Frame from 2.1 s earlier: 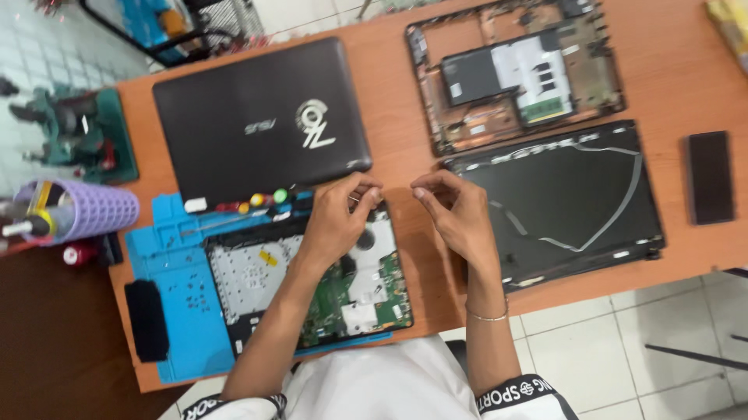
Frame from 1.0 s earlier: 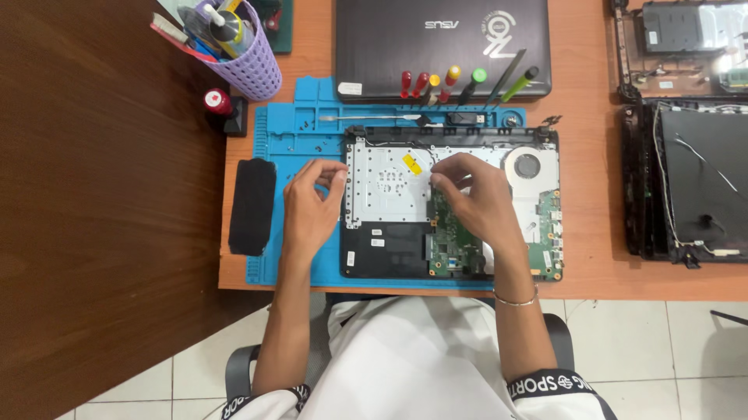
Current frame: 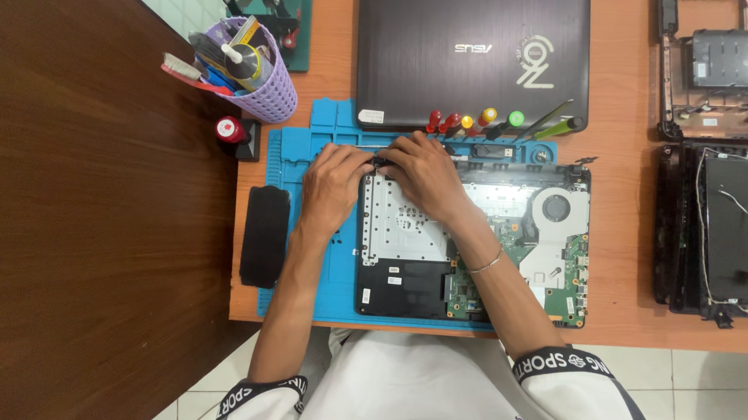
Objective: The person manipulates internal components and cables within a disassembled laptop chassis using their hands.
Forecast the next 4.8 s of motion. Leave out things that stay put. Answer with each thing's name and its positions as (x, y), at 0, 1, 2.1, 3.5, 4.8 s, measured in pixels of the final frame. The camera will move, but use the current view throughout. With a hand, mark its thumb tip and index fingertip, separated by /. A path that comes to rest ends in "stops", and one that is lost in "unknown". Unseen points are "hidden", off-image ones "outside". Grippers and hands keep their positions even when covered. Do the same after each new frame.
left hand: (370, 167)/(369, 155) (370, 165)/(369, 158) (368, 155)/(368, 155) (376, 171)/(369, 169) (466, 241)/(464, 236)
right hand: (385, 173)/(384, 157) (383, 167)/(382, 154) (382, 159)/(384, 156) (437, 183)/(432, 165) (483, 246)/(485, 230)

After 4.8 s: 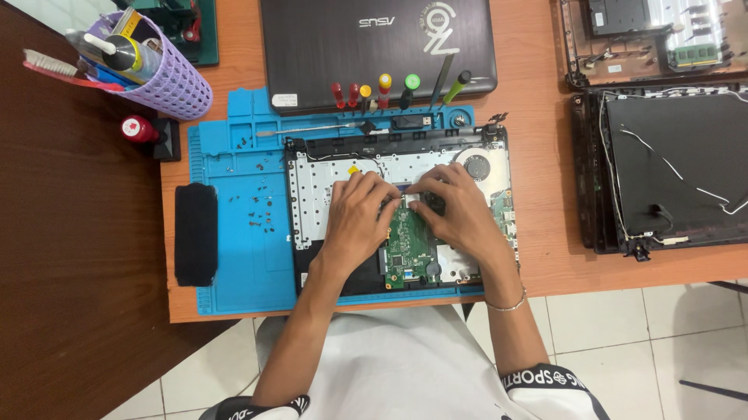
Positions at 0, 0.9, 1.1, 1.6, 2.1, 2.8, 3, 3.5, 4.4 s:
left hand: (397, 204)/(394, 200) (393, 201)/(392, 198) (385, 201)/(383, 196) (380, 194)/(380, 191) (380, 189)/(379, 184) (357, 191)/(365, 187) (347, 186)/(355, 182) (336, 181)/(342, 177) (335, 180)/(340, 177)
right hand: (413, 207)/(411, 191) (411, 207)/(410, 189) (409, 200)/(408, 185) (397, 189)/(398, 175) (389, 179)/(389, 167) (381, 175)/(382, 169) (375, 170)/(382, 168) (368, 165)/(372, 161) (364, 158)/(368, 155)

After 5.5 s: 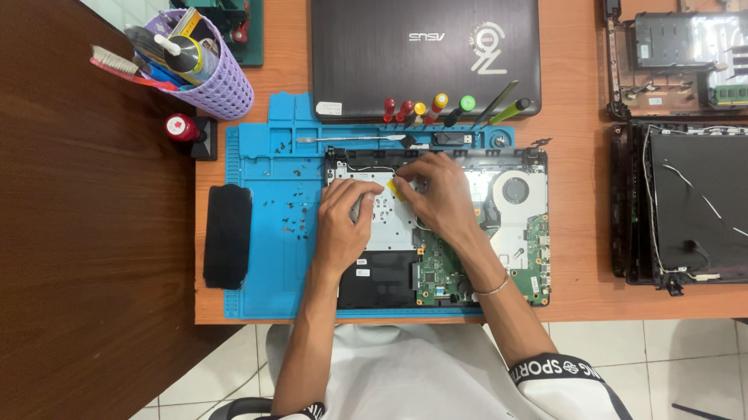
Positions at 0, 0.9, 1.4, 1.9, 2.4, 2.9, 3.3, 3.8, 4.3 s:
thin white antenna cable: (392, 170) (385, 170) (378, 170) (376, 172) (373, 171) (369, 167) stops
left hand: (371, 195)/(378, 191) (346, 189)/(354, 183) (336, 184)/(341, 179) (336, 185)/(341, 180) (336, 184)/(341, 179) (344, 188)/(346, 175) (353, 193)/(357, 176) (354, 195)/(359, 173) (357, 195)/(360, 171)
right hand: (396, 182)/(401, 178) (390, 175)/(393, 172) (384, 177)/(386, 173) (382, 175)/(384, 171) (375, 177)/(380, 173) (372, 169)/(378, 166) stops

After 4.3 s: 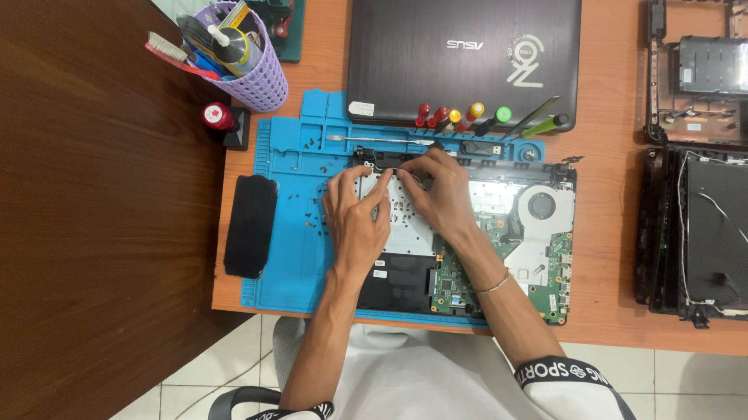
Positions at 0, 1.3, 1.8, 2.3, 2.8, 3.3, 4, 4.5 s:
thin white antenna cable: (396, 170) (401, 172) (407, 162) (407, 167) (419, 172) (430, 179) stops
left hand: (385, 196)/(391, 173) (376, 196)/(382, 170) (385, 195)/(387, 165) (385, 193)/(382, 163) (367, 185)/(368, 160) (407, 205)/(405, 201) (452, 239)/(456, 232) (452, 239)/(451, 234)
right hand: (401, 175)/(404, 169) (402, 177)/(404, 171) (409, 166)/(411, 161) (407, 174)/(411, 167) (422, 189)/(424, 169) (475, 201)/(467, 183) (480, 249)/(482, 228) (478, 248)/(481, 228)

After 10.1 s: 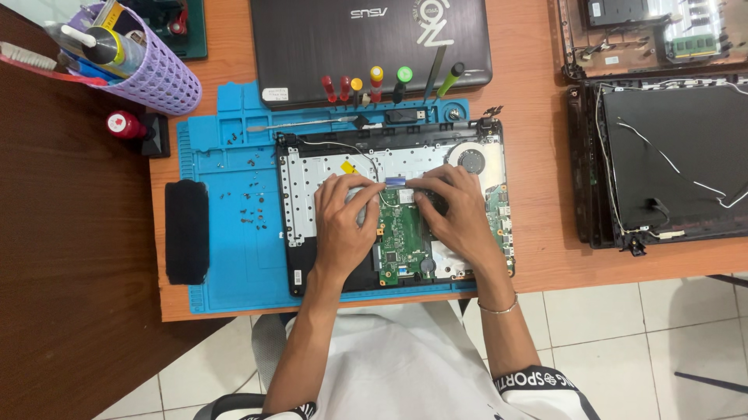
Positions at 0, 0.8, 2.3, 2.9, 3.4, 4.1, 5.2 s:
left hand: (376, 198)/(382, 186) (375, 197)/(379, 186) (376, 198)/(380, 189) (375, 199)/(381, 188) (374, 198)/(380, 187) (374, 198)/(380, 189) (372, 207)/(369, 206)
right hand: (416, 197)/(411, 187) (417, 197)/(414, 185) (418, 198)/(412, 186) (417, 199)/(411, 187) (418, 198)/(411, 184) (417, 198)/(413, 185) (422, 201)/(426, 201)

